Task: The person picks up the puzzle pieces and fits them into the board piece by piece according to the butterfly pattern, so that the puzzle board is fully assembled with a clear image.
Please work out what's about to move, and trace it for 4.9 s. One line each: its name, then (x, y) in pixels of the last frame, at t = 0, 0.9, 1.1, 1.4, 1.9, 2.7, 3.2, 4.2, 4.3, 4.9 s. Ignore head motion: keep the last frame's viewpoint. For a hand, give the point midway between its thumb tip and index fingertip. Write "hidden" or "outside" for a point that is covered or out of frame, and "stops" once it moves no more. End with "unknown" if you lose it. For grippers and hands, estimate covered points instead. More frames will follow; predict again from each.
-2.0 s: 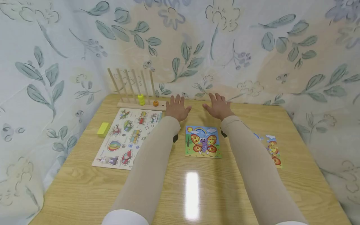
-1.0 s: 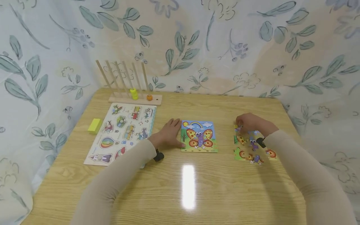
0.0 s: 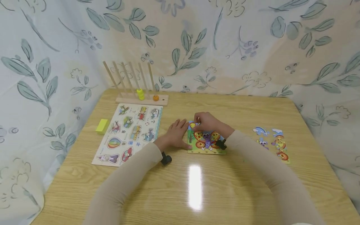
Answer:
rainbow puzzle piece: (260, 131) (260, 131) (260, 131) (260, 131) (256, 125) (204, 123) stops
cloud puzzle piece: (278, 133) (278, 133) (278, 133) (278, 133) (278, 133) (278, 133) (278, 133) (278, 133) (274, 130) (236, 122)
right hand: (196, 126) (196, 123) (208, 114) (249, 121) (259, 126) (204, 124) (205, 121) unknown

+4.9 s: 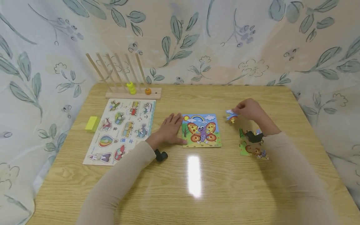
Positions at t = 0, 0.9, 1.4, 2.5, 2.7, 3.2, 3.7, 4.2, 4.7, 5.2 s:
cloud puzzle piece: (232, 116) (211, 117) stops
tree and yellow wing puzzle piece: (244, 133) (244, 133) (244, 133) (219, 117) (192, 128) (189, 128) stops
right hand: (237, 112) (214, 116) (245, 123) (223, 118) (199, 126) (192, 126) (194, 126) (196, 127) (253, 145) (245, 149)

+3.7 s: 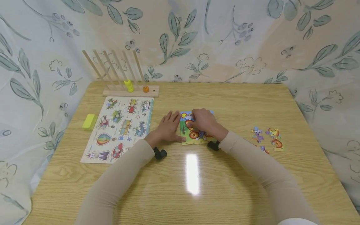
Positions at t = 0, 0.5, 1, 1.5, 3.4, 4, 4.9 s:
green grass and orange wing puzzle piece: (243, 147) (243, 147) (243, 147) (239, 143) (189, 137) stops
purple butterfly face puzzle piece: (258, 133) (258, 133) (258, 133) (258, 133) (257, 130) (228, 124) (200, 125)
right hand: (192, 124) (194, 125) (250, 143) (242, 146) (254, 131) (231, 123) (201, 125)

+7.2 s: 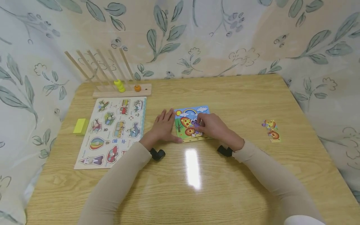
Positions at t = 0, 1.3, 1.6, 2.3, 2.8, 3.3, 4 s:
yellow spotted wing puzzle piece: (269, 125) (263, 119) (226, 114) (206, 120) stops
right hand: (198, 128) (266, 125) (235, 115) (210, 121) (239, 119) (271, 138) unknown

